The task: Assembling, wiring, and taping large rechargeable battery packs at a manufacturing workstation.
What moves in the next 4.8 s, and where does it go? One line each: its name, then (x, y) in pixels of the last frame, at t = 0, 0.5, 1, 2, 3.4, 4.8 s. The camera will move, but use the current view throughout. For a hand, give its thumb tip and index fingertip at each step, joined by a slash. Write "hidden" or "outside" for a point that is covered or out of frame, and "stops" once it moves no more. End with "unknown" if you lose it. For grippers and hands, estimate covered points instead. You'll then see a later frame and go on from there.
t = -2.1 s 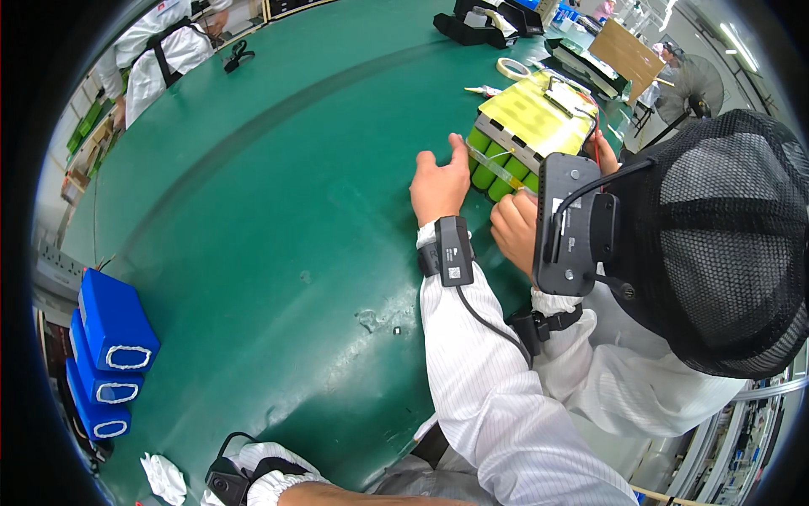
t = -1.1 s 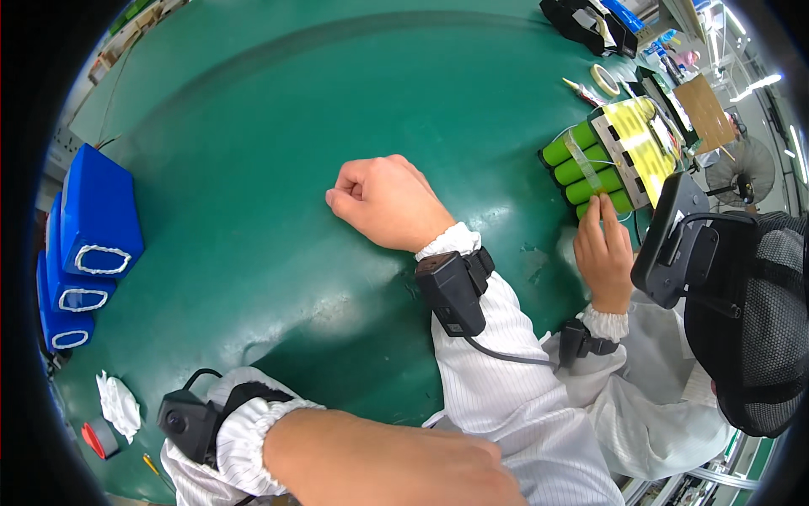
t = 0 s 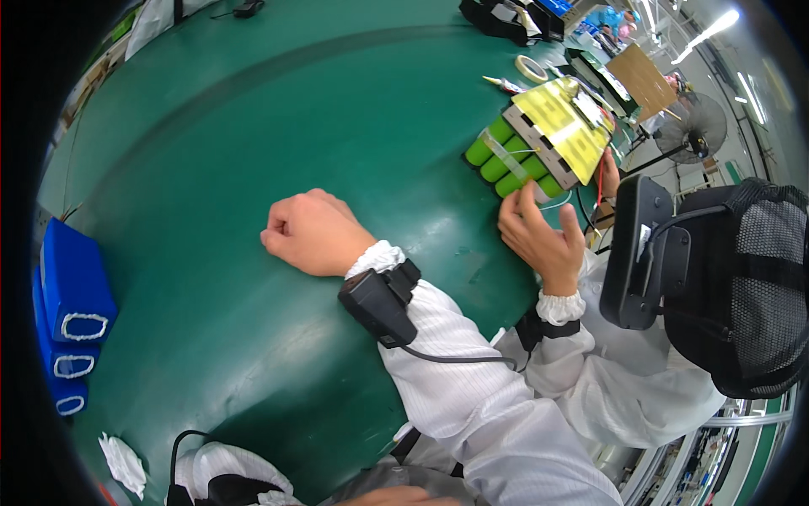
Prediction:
left hand: outside outside outside outside (479, 179)/(474, 130) (491, 181)/(479, 137)
right hand: (274, 235)/(286, 238) (272, 236)/(281, 240) (274, 238)/(283, 242) (274, 237)/(285, 238) (524, 193)/(542, 203) (543, 209)/(552, 228)

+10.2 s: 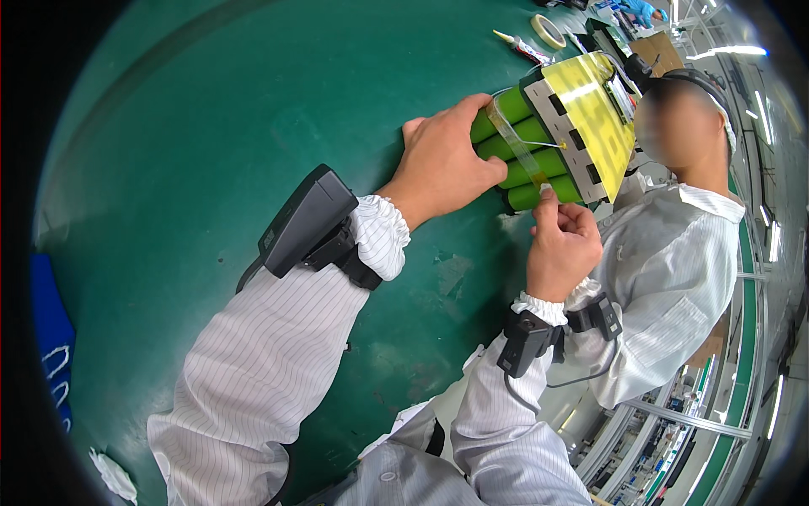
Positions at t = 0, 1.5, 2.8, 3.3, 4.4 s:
right hand: (545, 192)/(553, 213) (550, 186)/(564, 208) (553, 183)/(569, 196) stops

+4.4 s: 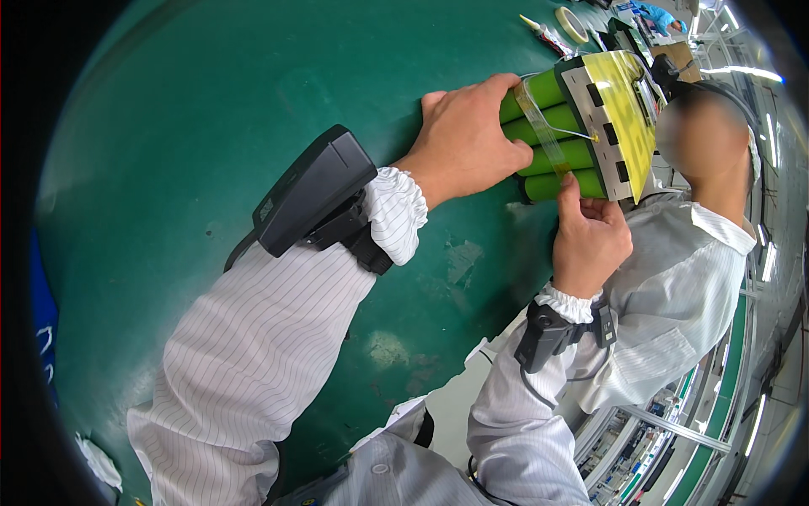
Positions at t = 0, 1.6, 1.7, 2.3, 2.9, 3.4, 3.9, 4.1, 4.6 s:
translucent fiber tape strip: (566, 176) (560, 181) (561, 181) (561, 180) (561, 174) (567, 201) (610, 215) (621, 216) (621, 219)
left hand: (517, 143)/(512, 83) (510, 146)/(504, 88) (510, 146)/(504, 88) (512, 145)/(505, 88) (516, 144)/(508, 88) (509, 142)/(506, 85) (484, 136)/(493, 82) (478, 131)/(483, 79) (471, 128)/(476, 80)
right hand: (569, 178)/(582, 201) (562, 180)/(565, 213) (562, 180)/(564, 213) (559, 180)/(563, 193) (563, 178)/(566, 187) (573, 212)/(572, 221) (619, 256)/(619, 265) (628, 255)/(629, 264) (617, 268)/(617, 278)

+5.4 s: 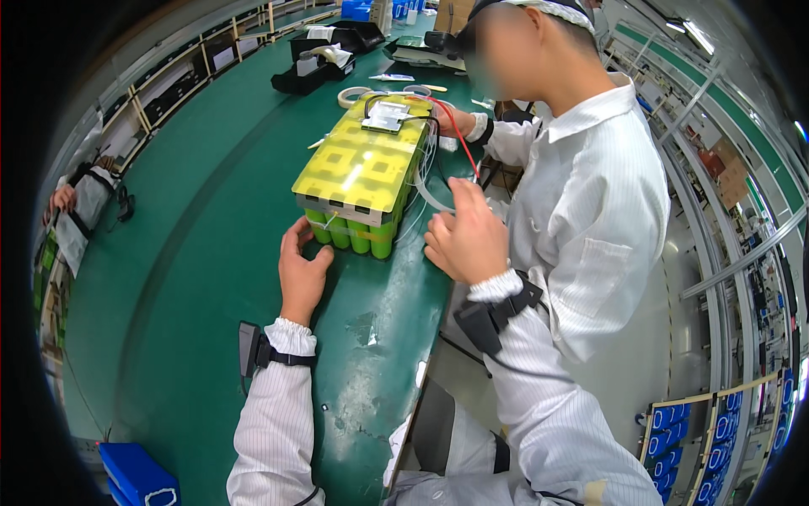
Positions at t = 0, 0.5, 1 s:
translucent fiber tape strip: (429, 196) (435, 177) (437, 172)
right hand: (445, 214)/(456, 194) (447, 200)/(451, 208) (454, 194)/(461, 199)

